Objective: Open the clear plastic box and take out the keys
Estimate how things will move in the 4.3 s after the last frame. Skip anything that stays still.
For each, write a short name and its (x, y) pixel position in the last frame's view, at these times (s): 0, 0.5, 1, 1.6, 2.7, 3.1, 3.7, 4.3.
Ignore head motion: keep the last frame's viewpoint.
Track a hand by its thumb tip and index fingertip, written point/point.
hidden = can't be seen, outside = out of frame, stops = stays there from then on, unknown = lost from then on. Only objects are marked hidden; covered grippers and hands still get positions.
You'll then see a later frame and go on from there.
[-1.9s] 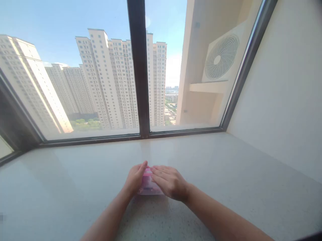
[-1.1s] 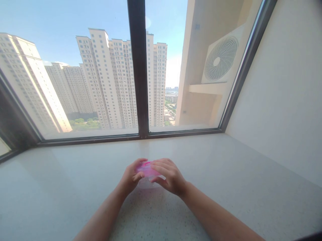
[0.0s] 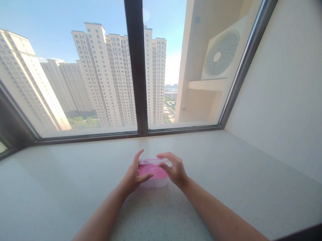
pink oval tray: (153, 172) (155, 172) (153, 168) (152, 167) (150, 166) (150, 165) (150, 162) (154, 154)
left hand: (153, 173)/(144, 151) (154, 174)/(140, 148) (152, 171)/(150, 161) (152, 175)/(150, 160) (153, 175)/(148, 159) (152, 175)/(148, 158) (152, 173)/(145, 155) (151, 173)/(144, 153)
right hand: (159, 165)/(158, 158) (168, 151)/(166, 153) (165, 158)/(165, 147) (162, 162)/(160, 164) (163, 163)/(161, 162) (163, 162)/(160, 161) (163, 161)/(161, 159) (165, 155)/(166, 157)

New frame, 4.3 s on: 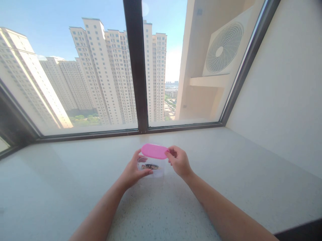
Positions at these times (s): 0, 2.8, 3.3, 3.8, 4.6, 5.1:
clear plastic box with pink handle: (151, 167) (149, 159) (144, 159) (135, 155) (116, 151) (113, 152)
pink oval tray: (154, 151) (98, 184) stops
bunch of keys with dark fob: (150, 167) (150, 160) (144, 163) (136, 160) (117, 155) (116, 156)
left hand: (152, 170)/(144, 150) (142, 161)/(133, 145) (140, 152)/(146, 154) (131, 148)/(138, 149) (105, 146)/(116, 144) (97, 149)/(112, 147)
right hand: (166, 152)/(167, 154) (157, 169)/(157, 156) (150, 173)/(152, 150) (152, 176)/(154, 147) (161, 165)/(160, 158) (161, 166)/(160, 160)

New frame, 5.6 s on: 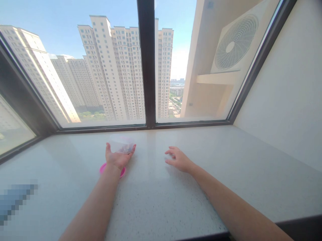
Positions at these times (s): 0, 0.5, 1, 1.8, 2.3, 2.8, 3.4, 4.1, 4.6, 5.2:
clear plastic box with pink handle: (121, 145) (121, 144) (121, 142) (123, 141) (127, 138) (128, 136) (135, 132) (137, 137) (139, 138) (142, 141)
bunch of keys with dark fob: (125, 148) (126, 148) (127, 145) (131, 148) stops
left hand: (109, 142)/(122, 140) (109, 142)/(124, 139) (108, 141)/(124, 138) (111, 138)/(126, 136) (120, 136)/(128, 135) (128, 136)/(124, 129) (137, 144)/(130, 123) (139, 142)/(132, 128) (134, 133)/(131, 131) (140, 133)/(139, 134)
right hand: (167, 162)/(165, 155) (167, 163)/(166, 155) (167, 163)/(165, 155) (154, 182)/(149, 171) (135, 184)/(130, 169) (138, 176)/(140, 173) (129, 191)/(125, 172) (128, 189)/(128, 178) (133, 174)/(132, 163) (150, 151)/(153, 142)

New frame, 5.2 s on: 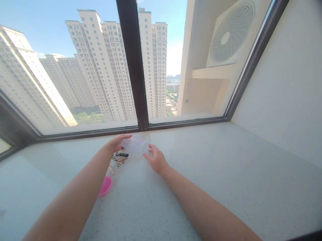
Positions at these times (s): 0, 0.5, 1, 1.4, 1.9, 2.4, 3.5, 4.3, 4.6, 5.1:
pink oval tray: (104, 186) (104, 186) (104, 186) (104, 186) (104, 186) (104, 186) (100, 178) (110, 183) stops
left hand: (133, 135)/(132, 136) (136, 144)/(137, 136) (131, 142)/(130, 135) (124, 137)/(123, 131) (118, 152)/(120, 154) (125, 178)/(127, 156) (110, 171)/(108, 152) (121, 178)/(125, 157) (124, 169)/(125, 168) (123, 169)/(121, 172)
right hand: (144, 155)/(148, 145) (147, 153)/(148, 142) (148, 154)/(148, 146) (147, 156)/(148, 146) (147, 157)/(145, 148) (147, 157)/(145, 150) (159, 158)/(158, 160) (160, 153)/(157, 159) stops

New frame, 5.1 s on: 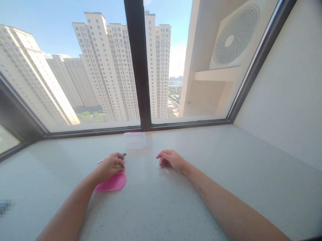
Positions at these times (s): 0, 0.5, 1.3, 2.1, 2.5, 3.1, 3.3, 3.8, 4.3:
left hand: (124, 168)/(123, 171) (123, 166)/(123, 170) (122, 168)/(122, 170) (114, 157)/(114, 155) (114, 157)/(116, 155) (114, 156)/(113, 153) (114, 156)/(114, 153) (110, 153)/(111, 154) (105, 159)/(106, 157)
right hand: (160, 154)/(157, 159) (160, 154)/(158, 159) (159, 154)/(157, 159) (159, 157)/(157, 160) (158, 158)/(157, 161) (161, 158)/(161, 162) (161, 160)/(161, 164) (159, 164)/(161, 168) (159, 164)/(161, 168)

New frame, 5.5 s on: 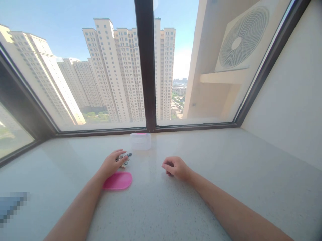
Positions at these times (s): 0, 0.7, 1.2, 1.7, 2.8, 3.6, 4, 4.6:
left hand: (127, 156)/(127, 152) (126, 157)/(126, 157) (126, 154)/(125, 153) (140, 159)/(139, 161) (132, 160)/(125, 164) (132, 159)/(120, 164) stops
right hand: (164, 167)/(165, 170) (163, 167)/(164, 170) (163, 168)/(163, 171) (162, 168)/(162, 170) (168, 164)/(173, 167) (173, 165)/(174, 166) stops

